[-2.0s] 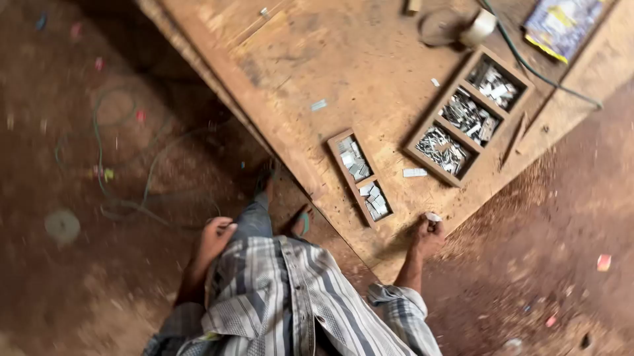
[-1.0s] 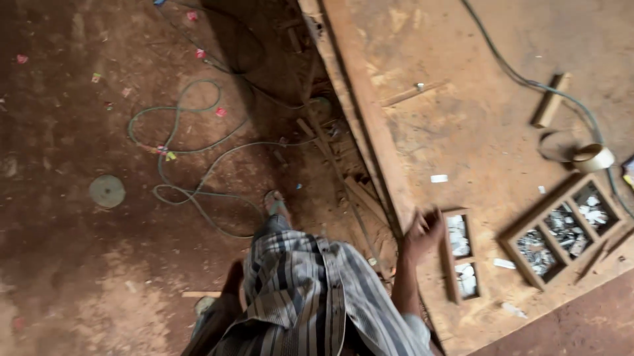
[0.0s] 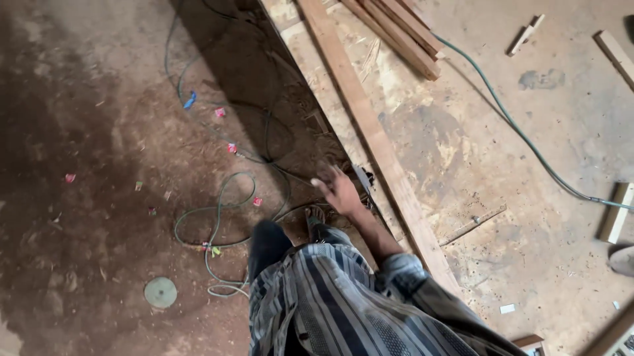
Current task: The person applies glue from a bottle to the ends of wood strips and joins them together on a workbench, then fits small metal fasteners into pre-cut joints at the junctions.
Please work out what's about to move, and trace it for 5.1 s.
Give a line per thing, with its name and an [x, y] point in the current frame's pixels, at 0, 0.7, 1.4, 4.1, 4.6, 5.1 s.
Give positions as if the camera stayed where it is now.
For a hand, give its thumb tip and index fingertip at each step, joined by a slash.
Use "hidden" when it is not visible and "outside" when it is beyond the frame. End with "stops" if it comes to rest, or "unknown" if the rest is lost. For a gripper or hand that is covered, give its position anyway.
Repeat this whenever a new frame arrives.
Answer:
left hand: [259, 255]/[260, 257] [189, 65]/[180, 70] outside outside outside outside
right hand: [316, 182]/[323, 161] [352, 92]/[359, 86] [490, 14]/[524, 10] outside outside outside

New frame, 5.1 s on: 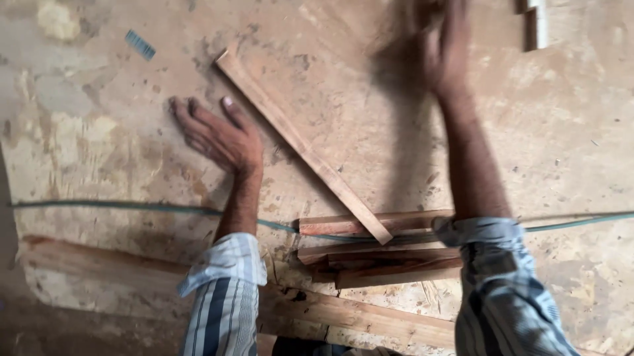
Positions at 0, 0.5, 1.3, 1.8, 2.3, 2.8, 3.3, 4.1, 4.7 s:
left hand: [225, 96]/[192, 95] [220, 85]/[186, 84] [215, 75]/[180, 72] [195, 46]/[150, 36] [192, 45]/[145, 39] [199, 46]/[156, 45] [336, 209]/[323, 196] [373, 254]/[367, 244] outside/[594, 350]
right hand: [417, 30]/outside [414, 26]/outside [419, 74]/[405, 43] [422, 44]/[409, 31] [427, 25]/[425, 20] [463, 117]/[456, 101] [488, 232]/[482, 214] [488, 342]/[485, 324] outside

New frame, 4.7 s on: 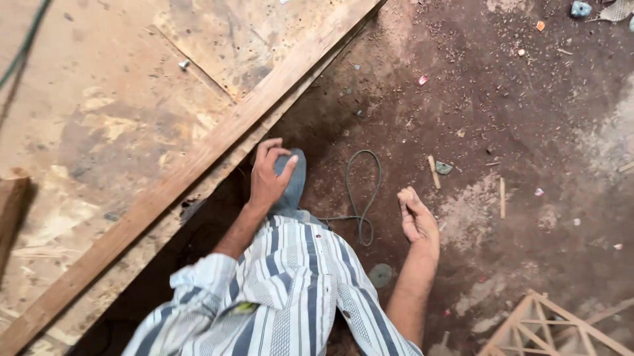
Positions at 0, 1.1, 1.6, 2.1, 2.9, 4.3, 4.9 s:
long wooden plank: [198, 163] [270, 100] [287, 111] [263, 167] [194, 139] [217, 122] [220, 110]
left hand: [293, 157]/[286, 151] [378, 43]/[375, 14] [391, 47]/[383, 17] [391, 45]/[382, 18] [266, 34]/[250, 11] [258, 55]/[239, 48] [271, 40]/[266, 30]
right hand: [410, 198]/[409, 189] [406, 20]/[402, 19] [404, 21]/[400, 20] [415, 18]/[408, 14] [392, 20]/[389, 14] outside [374, 11]/[370, 12]

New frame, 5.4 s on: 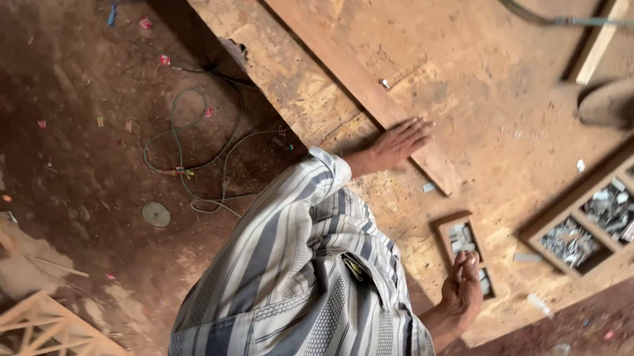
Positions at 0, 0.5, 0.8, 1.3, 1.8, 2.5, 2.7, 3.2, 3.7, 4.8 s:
long wooden plank: [347, 74] [345, 59] [326, 59] [350, 61] [366, 72] [352, 71] [350, 71] [347, 77] [344, 75] [350, 71]
left hand: [410, 170]/[429, 133] [424, 165]/[441, 134] [423, 161]/[442, 134] [428, 153]/[444, 125] [434, 147]/[447, 140] [430, 148]/[440, 145] [429, 149]/[439, 147] [426, 152]/[436, 149] [421, 152]/[433, 152] [426, 156]/[434, 142]
right hand: [472, 259]/[471, 252] [463, 251]/[463, 245] [457, 213]/[459, 204] [444, 207]/[444, 200] [443, 167]/[443, 164] [450, 164]/[452, 154] [450, 162]/[452, 154] [442, 165]/[452, 148] [445, 159]/[454, 161] [433, 160]/[436, 160]

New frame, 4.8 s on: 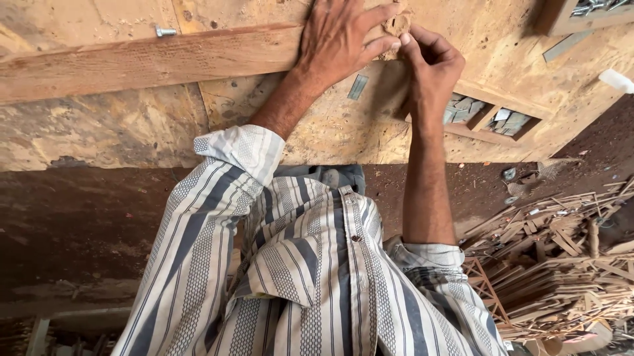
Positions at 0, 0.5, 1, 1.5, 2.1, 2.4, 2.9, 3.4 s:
long wooden plank: [198, 56] [205, 54] [192, 53] [202, 47] [197, 44] [202, 45] [198, 45] [200, 40]
left hand: [392, 42]/[390, 4] [372, 37]/[393, 11] [389, 32]/[387, 15] [380, 74]/[397, 7] [381, 73]/[399, 7] [382, 49]/[394, 6] [390, 27]/[389, 0] [375, 46]/outside
right hand: [407, 39]/[413, 29] [398, 47]/[415, 34] [422, 34]/[413, 41] [417, 31]/[417, 38] [414, 21]/[417, 28] [408, 22]/[414, 29] [406, 28]/[412, 20] [400, 49]/[410, 33]

